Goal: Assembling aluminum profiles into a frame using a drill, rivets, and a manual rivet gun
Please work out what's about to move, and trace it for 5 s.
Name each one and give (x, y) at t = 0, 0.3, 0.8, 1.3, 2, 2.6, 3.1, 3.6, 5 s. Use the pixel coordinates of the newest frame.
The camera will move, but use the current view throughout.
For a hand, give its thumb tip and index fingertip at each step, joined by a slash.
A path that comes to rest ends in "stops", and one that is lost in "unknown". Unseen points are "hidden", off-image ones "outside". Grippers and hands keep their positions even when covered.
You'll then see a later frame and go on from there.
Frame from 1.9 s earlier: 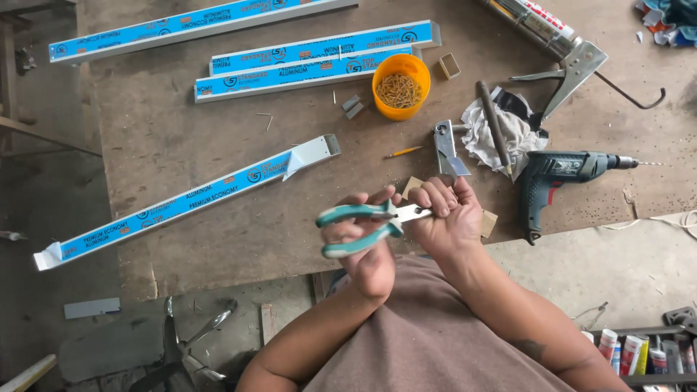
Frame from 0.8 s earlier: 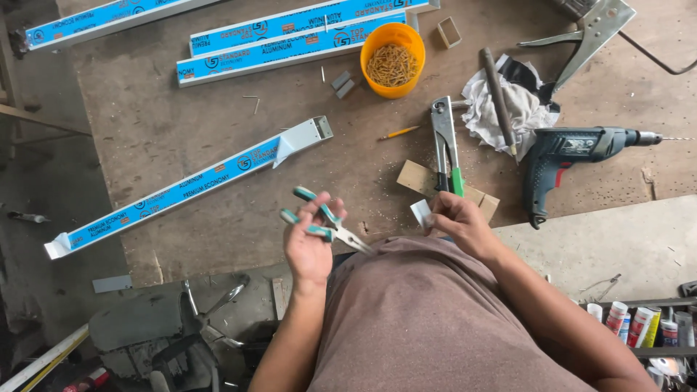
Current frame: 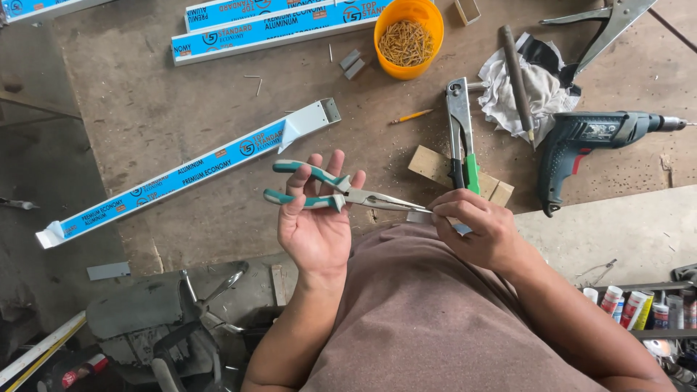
teal-handled long-nose pliers: (342, 194) (346, 199) (347, 197) (379, 171) (368, 170) (366, 165) (377, 163) (379, 162) (378, 152)
small aluminum angle bracket: (420, 217) (424, 215) (423, 205) (432, 169) (421, 166) (422, 163) (430, 163) (428, 160) (423, 152)
dark teal electric drill: (594, 135) (594, 135) (594, 135) (602, 128) outside (538, 241) (587, 243) (527, 229) (526, 245)
left hand: (303, 198)/(305, 167) (306, 203)/(303, 190) (329, 207)/(285, 162) (345, 166)/(345, 150) (335, 169)/(344, 158) (333, 163)/(342, 154) (344, 161)/(354, 152) (346, 159)/(355, 150) (357, 149)/(360, 138)
right hand: (437, 214)/(434, 220) (443, 211)/(441, 215) (446, 213)/(432, 199) (531, 142)/(600, 108) (672, 218)/(673, 192) (534, 272)/(527, 202) (574, 284)/(574, 201) (510, 247)/(516, 191) (531, 256)/(501, 190)

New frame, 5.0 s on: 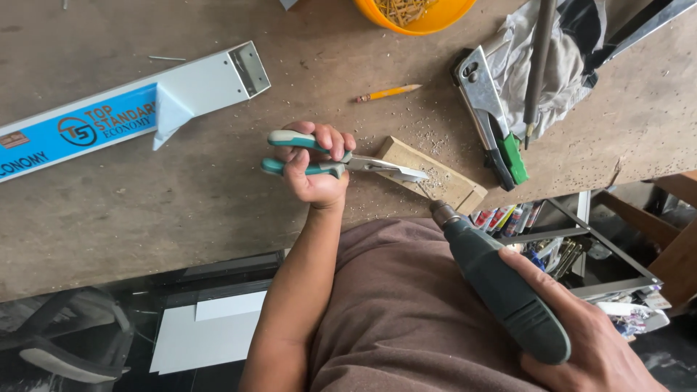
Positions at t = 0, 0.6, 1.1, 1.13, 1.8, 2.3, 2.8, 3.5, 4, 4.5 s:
dark teal electric drill: (504, 287) (503, 284) (502, 284) (502, 284) (501, 286) (494, 285) (491, 283) (488, 286) (486, 286) (497, 276)
right hand: (536, 355)/(507, 250) (529, 354)/(505, 247) (527, 354)/(505, 247) (526, 354)/(505, 248) (523, 353)/(504, 250) (479, 341)/(497, 244) (495, 343)/(488, 236) (494, 345)/(482, 238) (490, 345)/(481, 239) (502, 337)/(486, 231)

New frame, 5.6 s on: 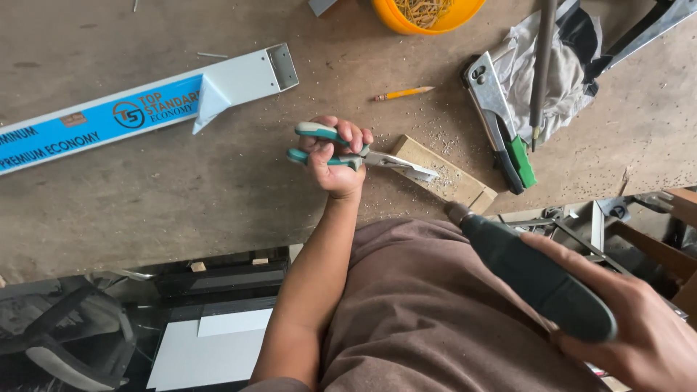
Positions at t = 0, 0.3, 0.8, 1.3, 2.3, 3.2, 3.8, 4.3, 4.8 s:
dark teal electric drill: (534, 275) (523, 275) (498, 259) (493, 261) (491, 259) (487, 261) (474, 261) (481, 256) (493, 232)
right hand: (557, 338)/(522, 239) (535, 337)/(515, 238) (512, 318)/(495, 217) (508, 319)/(490, 218) (511, 318)/(488, 217) (507, 320)/(484, 218) (488, 337)/(468, 213) (491, 326)/(471, 205) (524, 295)/(476, 187)

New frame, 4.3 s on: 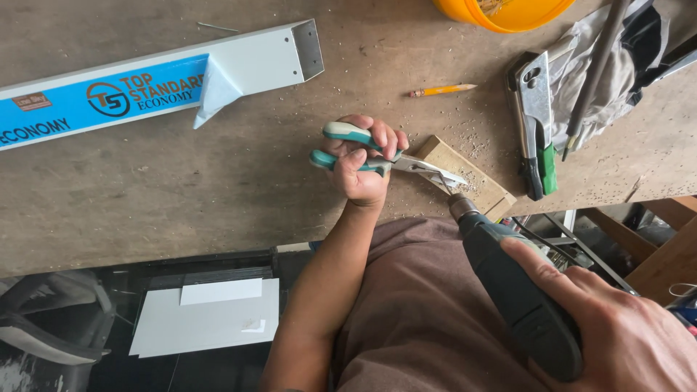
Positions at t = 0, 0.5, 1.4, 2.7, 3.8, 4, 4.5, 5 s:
teal-handled long-nose pliers: (388, 162) (387, 163) (386, 166) (360, 201) (287, 161) stops
small aluminum angle bracket: (452, 181) (452, 181) (451, 180) (418, 168) (359, 184) stops
dark teal electric drill: (519, 292) (541, 273) (507, 281) outside (682, 168) stops
rivet gun with green and black handles: (534, 124) (534, 124) (534, 124) (534, 124) (536, 112) (558, 162) (180, 270) (104, 349)
left hand: (363, 154)/(369, 127) (363, 154)/(369, 128) (362, 157)/(367, 132) (307, 195)/(305, 161) (223, 226)/(204, 198) (362, 300)/(334, 218) (232, 342)/(228, 260) outside
right hand: (524, 364)/(510, 233) (567, 342)/(523, 220) (515, 346)/(498, 233) outside (517, 148)/(541, 139) (509, 188)/(532, 182) outside outside

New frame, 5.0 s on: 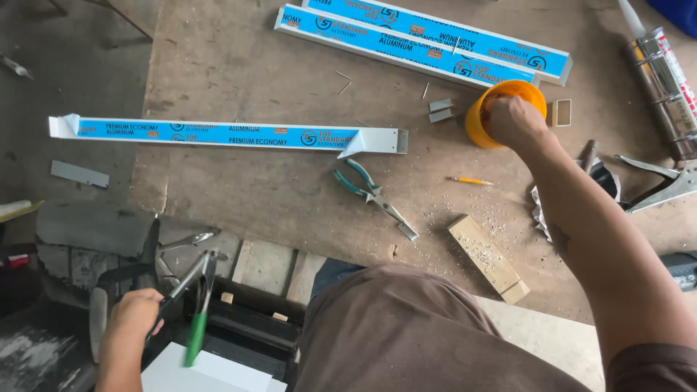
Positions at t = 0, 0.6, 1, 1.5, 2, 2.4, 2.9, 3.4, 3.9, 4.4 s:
small aluminum angle bracket: (407, 231) (407, 231) (407, 231) (407, 231) (407, 231) (407, 231) (407, 231) (407, 231) (413, 227) (394, 173)
rivet gun with green and black handles: (194, 294) (271, 241) (333, 259) (299, 260) (320, 265) (378, 268) (464, 203) (451, 172) stops
long aluminum tube with blue film: (229, 134) (229, 134) (229, 134) (229, 134) (229, 134) (229, 134) (229, 134) (231, 134) (211, 125) (219, 117)
blind rivet: hidden hidden (369, 194) (318, 213) (348, 227) (444, 218) (505, 136) (426, 116) stops
left hand: (141, 328)/(159, 318) (242, 292)/(264, 268) (298, 299)/(313, 291) (260, 295)/(271, 291) (281, 298)/(290, 296) (342, 305)/(349, 301) (445, 265)/(433, 241) (368, 154)/(380, 121) (337, 159)/(357, 116) (382, 123)/(374, 132)
right hand: (494, 118)/(486, 116) (515, 103)/(515, 105) (367, 206)/(363, 199) (317, 224)/(295, 218) (359, 240)/(329, 239) (408, 313)/(406, 276) (440, 204)/(461, 189) (419, 179)/(435, 153) (412, 232)/(415, 230) (389, 173)/(393, 176)

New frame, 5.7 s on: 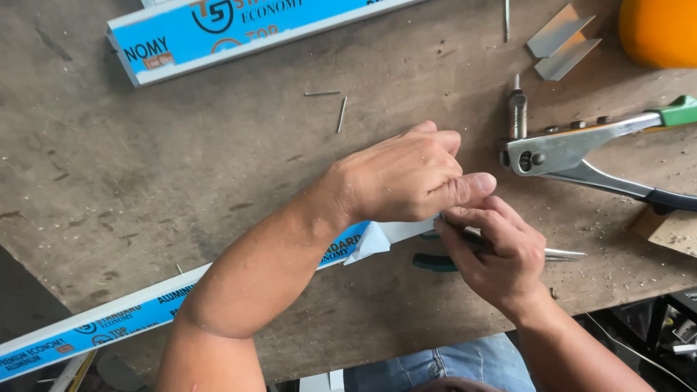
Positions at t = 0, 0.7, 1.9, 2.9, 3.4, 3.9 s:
small aluminum angle bracket: (440, 217) (444, 223) (445, 225) (437, 226) (433, 232) (430, 229)
rivet gun with green and black handles: (610, 152) (610, 152) (610, 152) (584, 154) (587, 235) (591, 321)
left hand: (489, 192)/(420, 206) (491, 190)/(415, 202) (491, 193)/(424, 204) (494, 195)/(416, 201) (492, 203)/(419, 201) (468, 192)/(428, 190)
right hand: (442, 219)/(447, 212) (448, 224)/(448, 225) (441, 223)/(449, 224) (577, 181)/(571, 131) unknown

